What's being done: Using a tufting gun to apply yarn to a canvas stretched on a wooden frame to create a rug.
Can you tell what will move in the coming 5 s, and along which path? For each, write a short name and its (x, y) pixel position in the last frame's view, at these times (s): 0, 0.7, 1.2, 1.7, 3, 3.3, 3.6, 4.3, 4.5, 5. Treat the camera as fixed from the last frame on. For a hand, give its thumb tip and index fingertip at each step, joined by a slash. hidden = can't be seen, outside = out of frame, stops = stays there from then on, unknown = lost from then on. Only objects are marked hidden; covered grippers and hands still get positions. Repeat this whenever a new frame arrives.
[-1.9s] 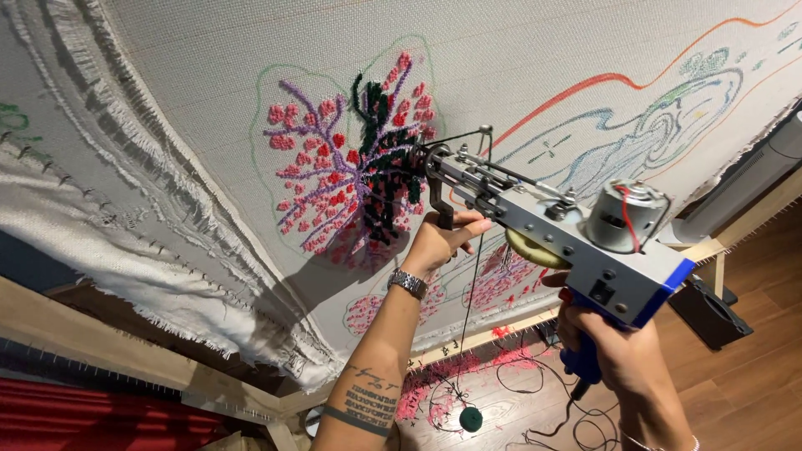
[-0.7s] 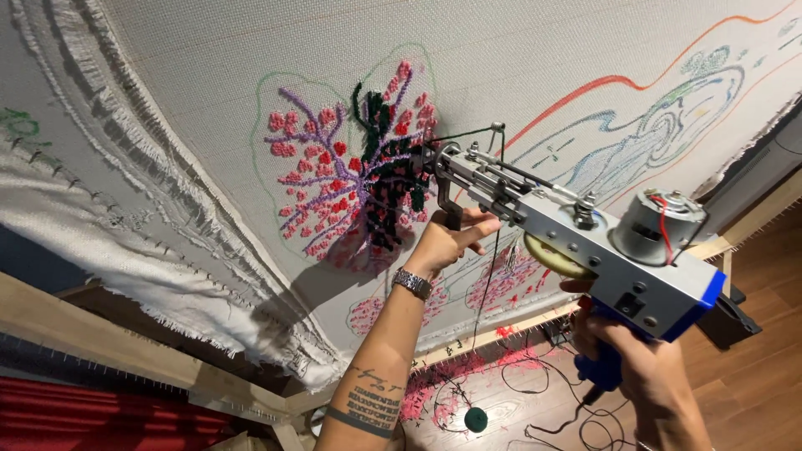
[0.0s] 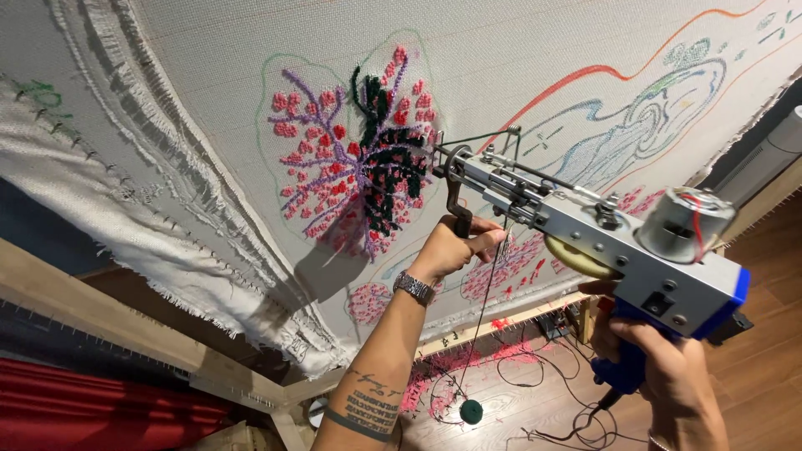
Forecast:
silver and blue tufting gun: (604, 247) (571, 236) (522, 223) (528, 217) (594, 238) (580, 234) (574, 232) (526, 220) (525, 217) (535, 218)
dark green yarn strand: (490, 278) (478, 274) (453, 251) (456, 246) (482, 272) (475, 272) (475, 270) (458, 250) stops
left hand: (501, 235)/(501, 235) (487, 227)/(487, 223) (459, 195)/(458, 191) (459, 191)/(460, 186) (497, 230)/(498, 231) (491, 228)/(496, 232) (490, 228)/(490, 229) (460, 193)/(460, 192) (457, 190)/(456, 192) (461, 187)/(462, 185)
right hand: (618, 324)/(605, 306) (581, 302)/(566, 281) (521, 278)/(518, 267) (531, 277)/(527, 263) (612, 312)/(597, 298) (597, 307)/(579, 284) (591, 305)/(578, 289) (533, 275)/(530, 265) (530, 276)/(535, 275) (537, 277)/(531, 260)

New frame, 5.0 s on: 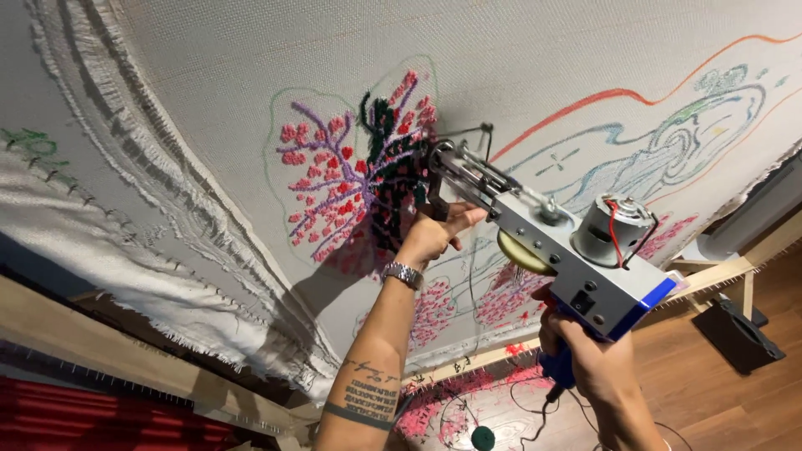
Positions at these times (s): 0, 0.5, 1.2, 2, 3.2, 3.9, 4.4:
silver and blue tufting gun: (556, 253) (604, 267) (653, 284) (613, 274) (548, 253) (594, 269) (638, 292)
dark green yarn strand: (474, 276) (491, 291) (502, 310) (494, 309) (468, 273) (488, 288) (514, 305)
left hand: (477, 216)/(477, 213) (500, 242)/(507, 236) (521, 256)/(529, 260) (512, 265)/(513, 271) (474, 215)/(474, 215) (498, 238)/(500, 235) (509, 261)/(516, 245)
right hand: (559, 319)/(552, 300) (618, 343)/(607, 320) (669, 378)/(638, 337) (632, 360)/(618, 343) (548, 324)/(552, 308) (608, 344)/(609, 321) (650, 375)/(640, 350)

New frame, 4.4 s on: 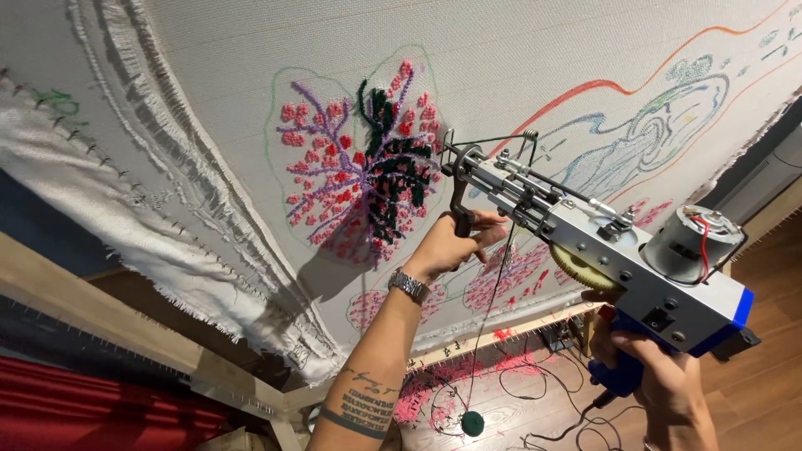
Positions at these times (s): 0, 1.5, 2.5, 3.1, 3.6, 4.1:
silver and blue tufting gun: (612, 261) (576, 242) (519, 203) (494, 210) (499, 213) (492, 215)
dark green yarn strand: (499, 278) (476, 272) (453, 256) (442, 245) (463, 262) (451, 255)
left hand: (494, 237)/(501, 222) (461, 219)/(465, 205) (453, 194)/(452, 191) (422, 185)/(419, 186) (422, 184)/(418, 184) (414, 186)/(404, 185)
right hand: (621, 335)/(613, 314) (596, 322)/(579, 290) (528, 275)/(514, 257) (475, 279)/(465, 264) (478, 280)/(468, 261) (468, 284)/(459, 270)

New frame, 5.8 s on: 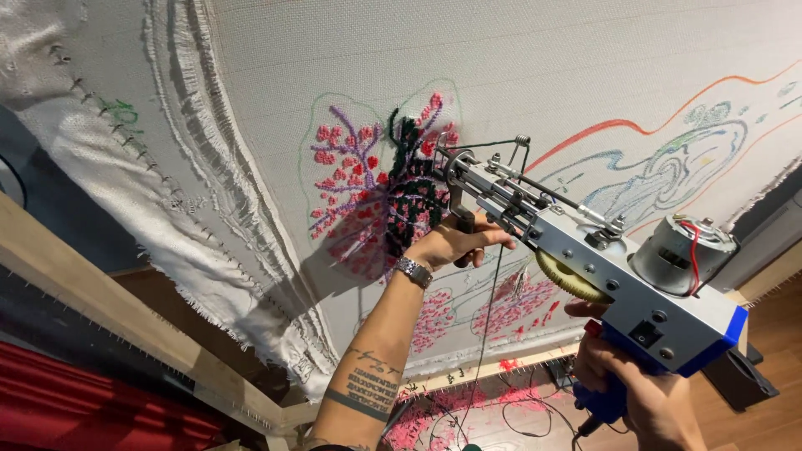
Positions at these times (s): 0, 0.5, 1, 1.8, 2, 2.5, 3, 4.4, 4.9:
silver and blue tufting gun: (597, 273) (571, 255) (554, 244) (533, 238) (539, 239) (597, 259) (588, 259) (538, 228) (578, 247)
dark green yarn strand: (494, 288) (478, 282) (474, 276) (474, 275) (474, 273) (490, 283) (489, 288) (486, 264) (469, 280)
left hand: (505, 237)/(511, 240) (489, 232)/(490, 235) (483, 219)/(472, 224) (463, 208)/(464, 205) (466, 205)/(463, 207) (505, 227)/(507, 236) (510, 242)/(507, 241) (471, 197)/(471, 199) (496, 219)/(489, 223)
right hand: (596, 345)/(581, 313) (573, 330)/(560, 305) (551, 314)/(542, 292) (522, 310)/(515, 294) (530, 312)/(523, 290) (600, 340)/(587, 307) (591, 341)/(577, 313) (528, 297)/(527, 284) (578, 327)/(575, 315)

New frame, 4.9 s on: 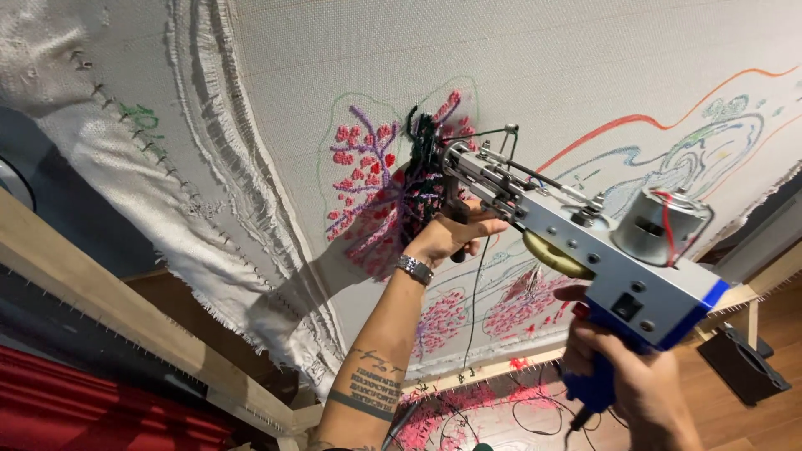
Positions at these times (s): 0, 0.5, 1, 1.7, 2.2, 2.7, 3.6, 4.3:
silver and blue tufting gun: (585, 251) (618, 262) (599, 247) (546, 234) (580, 257) (574, 293) (406, 296) (433, 311)
dark green yarn strand: (476, 286) (508, 294) (496, 290) (477, 276) (467, 323) (494, 301) (531, 273) (543, 301)
left hand: (501, 223)/(494, 227) (522, 238)/(527, 240) (517, 233)/(517, 238) (487, 206)/(484, 216) (486, 220)/(481, 230) (459, 266)/(459, 268) (339, 298)/(328, 282) (370, 327)/(365, 318)
right hand: (588, 332)/(584, 319) (630, 348)/(623, 328) (606, 329)/(598, 306) (547, 307)/(539, 292) (589, 327)/(581, 311) (614, 355)/(598, 332) (527, 221)/(519, 220) (544, 303)/(545, 310)

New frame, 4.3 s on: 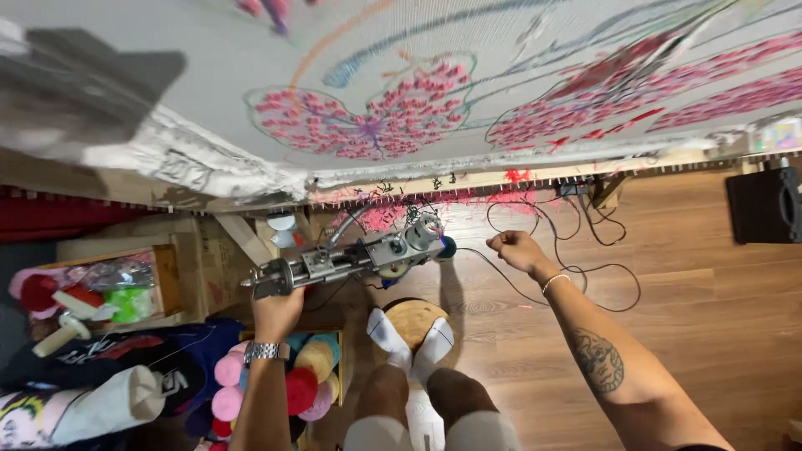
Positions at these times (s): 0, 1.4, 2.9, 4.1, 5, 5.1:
silver and blue tufting gun: (370, 257) (439, 335) (514, 409) (419, 332) (484, 324) (498, 325)
dark green yarn strand: (489, 238) (523, 270) (481, 337) outside hidden hidden
left hand: (302, 278)/(296, 270) (368, 335)/(364, 332) (460, 351)/(462, 344) (374, 299)/(369, 299) (437, 288)/(429, 273) (451, 288)/(444, 274)
right hand: (489, 240)/(491, 247) (527, 277)/(527, 276) (494, 344)/(486, 347) outside (522, 322)/(509, 306) (501, 323)/(488, 324)

